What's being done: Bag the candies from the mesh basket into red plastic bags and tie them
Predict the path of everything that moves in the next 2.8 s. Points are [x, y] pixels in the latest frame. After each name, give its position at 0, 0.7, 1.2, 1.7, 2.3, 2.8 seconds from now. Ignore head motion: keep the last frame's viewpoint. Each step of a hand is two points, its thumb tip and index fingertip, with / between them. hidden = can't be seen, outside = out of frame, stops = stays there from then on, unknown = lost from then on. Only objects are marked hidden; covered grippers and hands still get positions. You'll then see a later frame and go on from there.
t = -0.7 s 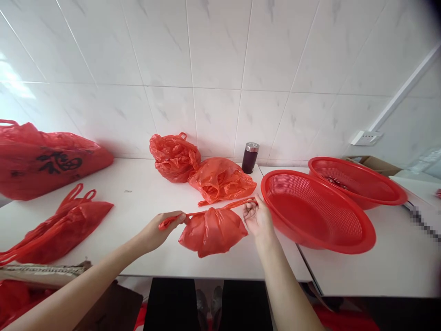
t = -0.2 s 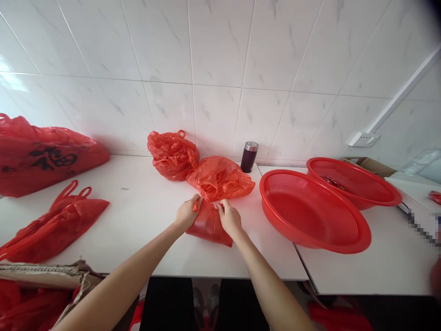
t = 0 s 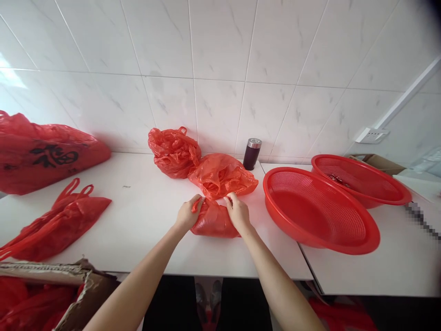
small red plastic bag of candies: [214, 220] [216, 216] [211, 221] [214, 220] [172, 215] [81, 229]
left hand: [202, 199]/[203, 206] [197, 211]/[203, 208] [189, 218]/[190, 224] [194, 207]/[195, 201] [183, 198]/[183, 198] [94, 209]/[89, 206]
right hand: [227, 199]/[226, 202] [233, 199]/[233, 202] [245, 200]/[243, 195] [243, 196]/[240, 197] [238, 196]/[240, 196] [236, 197]/[237, 199]

